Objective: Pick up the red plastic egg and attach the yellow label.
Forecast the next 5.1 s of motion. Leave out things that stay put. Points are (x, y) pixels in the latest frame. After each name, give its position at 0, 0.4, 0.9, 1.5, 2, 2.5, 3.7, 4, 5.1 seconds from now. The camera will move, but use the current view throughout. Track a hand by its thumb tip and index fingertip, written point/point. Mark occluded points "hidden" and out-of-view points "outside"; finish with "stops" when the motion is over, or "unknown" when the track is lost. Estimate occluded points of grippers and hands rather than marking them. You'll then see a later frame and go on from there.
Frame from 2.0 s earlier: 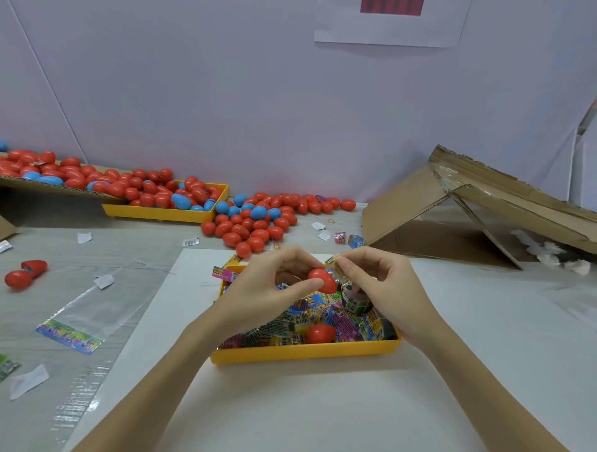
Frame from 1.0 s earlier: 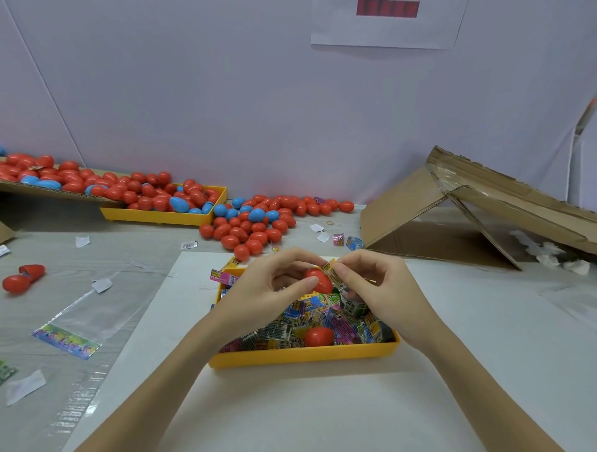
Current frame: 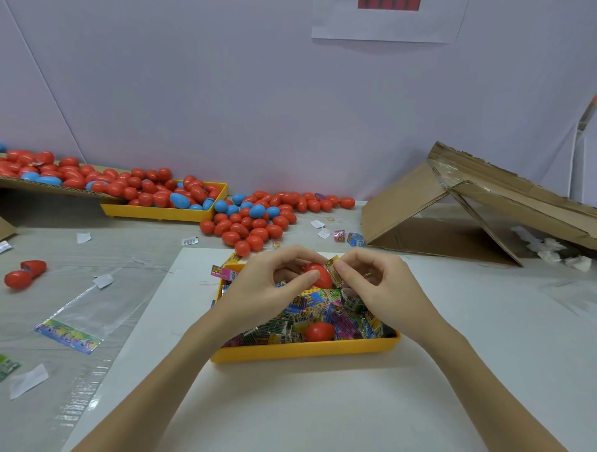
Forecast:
red plastic egg: (319, 276) (320, 275) (322, 278) (323, 278) (323, 279) (318, 269) (317, 261) (316, 260) (326, 270)
left hand: (316, 273)/(326, 261) (316, 274)/(326, 260) (318, 276)/(325, 263) (320, 279)/(326, 262) (321, 277)/(328, 262) (313, 266)/(318, 257) (317, 260)/(320, 246) (318, 261)/(323, 244) (320, 284)/(330, 247)
right hand: (337, 263)/(333, 273) (339, 259)/(335, 272) (338, 262)/(334, 275) (338, 261)/(332, 276) (339, 261)/(332, 277) (338, 262)/(332, 266) (331, 271)/(325, 259) (329, 269)/(320, 258) (330, 261)/(312, 276)

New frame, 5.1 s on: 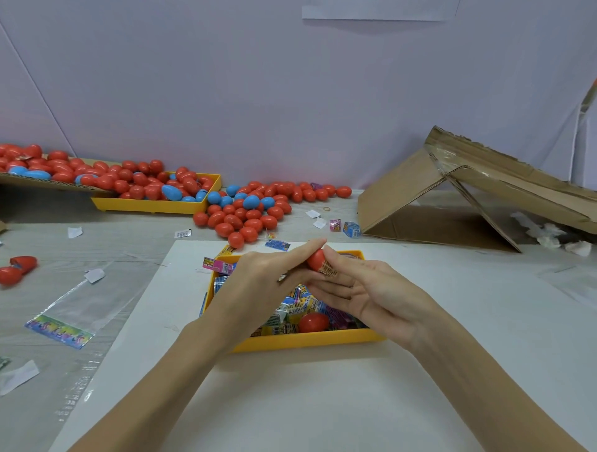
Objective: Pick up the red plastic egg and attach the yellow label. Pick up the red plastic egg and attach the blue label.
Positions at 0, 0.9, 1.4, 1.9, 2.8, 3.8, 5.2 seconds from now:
red plastic egg: (318, 260) (322, 258) (431, 140) (551, 187) (551, 187) hidden hidden
yellow label sleeve: (326, 267) (327, 264) (428, 139) hidden hidden hidden hidden
red plastic egg: (270, 222) (270, 222) (270, 222) (270, 222) (304, 248) (272, 233) (264, 265)
left hand: (312, 274)/(322, 236) (311, 264)/(321, 229) (283, 243)/(284, 233) (241, 232)/(235, 252) (306, 262)/(307, 235) (285, 228)/(277, 224) (303, 252)/(282, 276)
right hand: (321, 251)/(305, 266) (323, 246)/(300, 258) (420, 150)/(427, 128) (300, 202)/(292, 189) (301, 255)/(296, 232) (281, 293)/(290, 290) (311, 245)/(303, 246)

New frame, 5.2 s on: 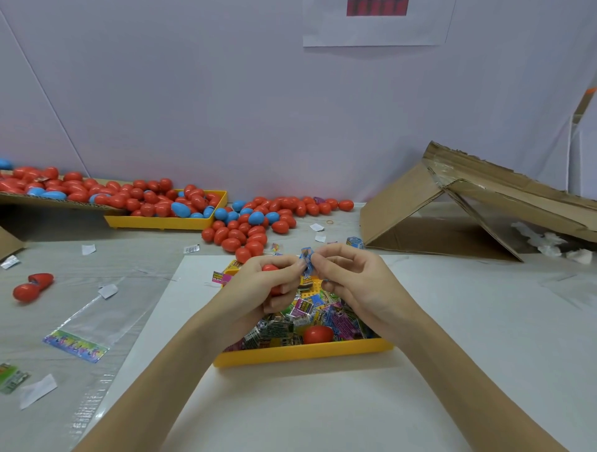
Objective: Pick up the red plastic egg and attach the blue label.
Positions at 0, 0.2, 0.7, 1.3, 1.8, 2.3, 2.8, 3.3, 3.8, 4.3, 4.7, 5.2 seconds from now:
red plastic egg: (271, 278) (276, 282) (294, 267) (314, 275) (313, 275) (311, 275) (305, 264) (298, 259) (306, 260) (309, 264) (311, 268) (315, 266)
blue label sleeve: (307, 260) (307, 274) (333, 254) (324, 259) (324, 264) (322, 265) (317, 256) (314, 252) (324, 257) (321, 269) stops
left hand: (309, 265)/(289, 288) (308, 279)/(303, 293) (315, 272)/(309, 251) (319, 277)/(310, 249) (317, 275)/(318, 258) (316, 274)/(317, 256) (305, 259)/(306, 249) (302, 256)/(303, 245) (317, 276)/(313, 241) (316, 275)/(314, 239) (311, 277)/(320, 238) (306, 274)/(315, 234)
right hand: (316, 258)/(309, 259) (309, 263)/(310, 267) (334, 240)/(328, 252) (326, 251)/(322, 261) (325, 256)/(323, 267) (324, 258)/(323, 269) (325, 256)/(317, 264) (318, 262)/(316, 257) (317, 265)/(314, 258) (319, 254)/(305, 264) (316, 258)/(305, 265) (317, 254)/(308, 260)

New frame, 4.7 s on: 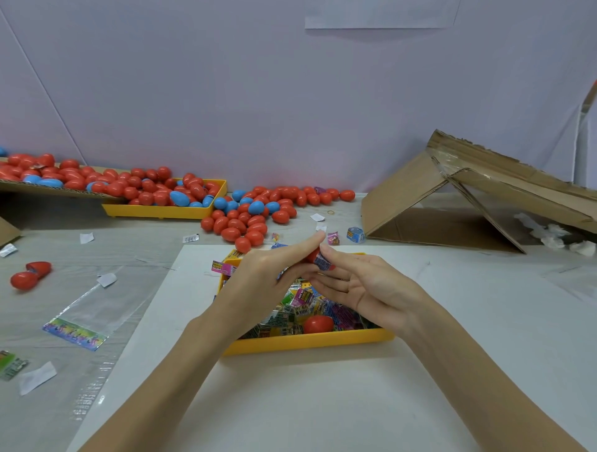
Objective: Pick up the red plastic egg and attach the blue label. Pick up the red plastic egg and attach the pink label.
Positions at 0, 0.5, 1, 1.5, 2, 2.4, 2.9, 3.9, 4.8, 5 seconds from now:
red plastic egg: (313, 256) (317, 253) (442, 228) outside outside outside hidden hidden hidden hidden
blue label sleeve: (321, 262) (321, 258) (449, 230) (589, 200) hidden hidden hidden hidden hidden hidden
red plastic egg: (281, 217) (281, 217) (281, 217) (281, 217) (277, 217) (317, 232) (326, 260) (286, 263) (303, 273) (299, 268)
pink label sleeve: hidden hidden hidden hidden hidden hidden hidden (332, 270) (319, 269) (321, 264)
left hand: (312, 267)/(322, 228) (307, 264)/(316, 223) (298, 279)/(305, 263) (297, 281)/(301, 270) (298, 277)/(300, 271) (303, 281)/(295, 273) (306, 256)/(307, 250) (287, 244)/(309, 259) (317, 265)/(314, 260) (319, 269)/(322, 253)
right hand: (317, 248)/(305, 255) (318, 244)/(309, 250) (450, 161)/(454, 133) (334, 218)/(317, 196) (280, 220)/(286, 207) (322, 243)/(324, 225) (314, 276)/(330, 253) (333, 263)/(334, 261) (323, 270)/(323, 263) (325, 264)/(324, 265)

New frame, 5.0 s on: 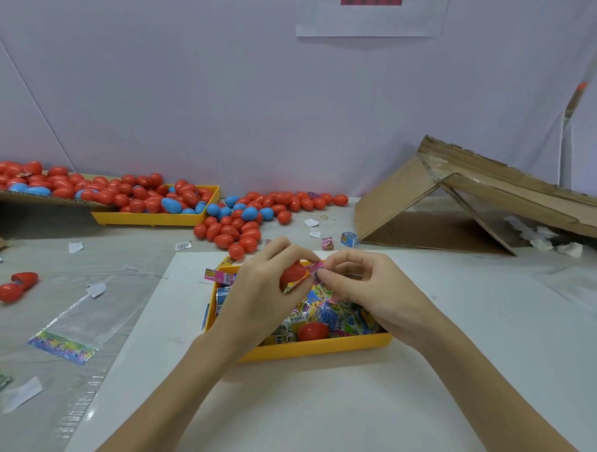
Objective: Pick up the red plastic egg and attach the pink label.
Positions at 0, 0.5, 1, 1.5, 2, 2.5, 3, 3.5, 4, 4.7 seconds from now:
red plastic egg: (293, 275) (319, 270) (315, 268) (301, 280) (310, 273) (310, 265) (308, 256) (312, 264) (308, 263) (304, 255)
pink label sleeve: (315, 270) (332, 248) (329, 253) (329, 273) (332, 249) (321, 241) (330, 249) (327, 254) (324, 252) (320, 248)
left hand: (314, 275)/(316, 259) (313, 269)/(313, 255) (309, 262)/(320, 248) (300, 261)/(330, 254) (320, 264)/(318, 264) (309, 248)/(314, 251) (314, 256)/(311, 237) (315, 260)/(318, 245) (313, 257)/(316, 249) (315, 261)/(309, 241)
right hand: (319, 270)/(318, 271) (338, 256)/(331, 252) (332, 257)/(327, 261) (322, 268)/(321, 275) (324, 257)/(328, 236) (323, 255)/(323, 248) (337, 247)/(331, 253) (333, 252)/(327, 259) (328, 256)/(327, 251) (323, 258)/(325, 249)

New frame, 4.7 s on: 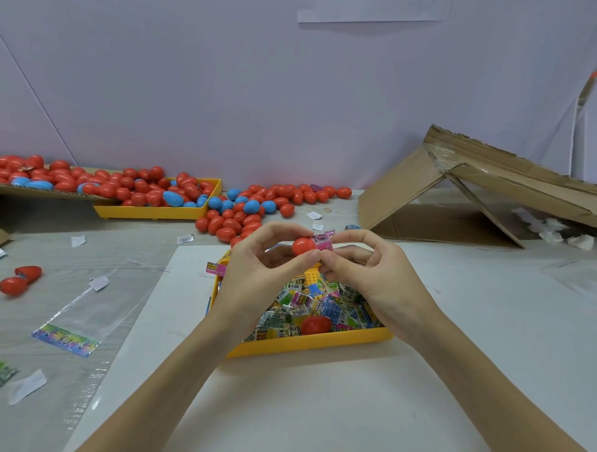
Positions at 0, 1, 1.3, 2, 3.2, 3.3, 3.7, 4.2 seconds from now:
red plastic egg: (305, 248) (316, 251) (315, 256) (318, 260) (320, 252) (319, 250) (324, 252) (320, 246)
pink label sleeve: (323, 241) (328, 262) (324, 267) (323, 272) (317, 249) (315, 247) stops
left hand: (317, 254)/(311, 233) (314, 260)/(316, 228) (311, 265)/(312, 226) (314, 267)/(318, 232) (304, 241)/(310, 226) (304, 240)/(309, 228) (317, 250)/(315, 228) (306, 239)/(310, 227)
right hand: (325, 251)/(327, 242) (324, 249)/(306, 260) (322, 250)/(304, 264) (321, 256)/(305, 259) (311, 264)/(319, 234) (311, 261)/(319, 232) (313, 262)/(321, 231) (315, 256)/(316, 221)

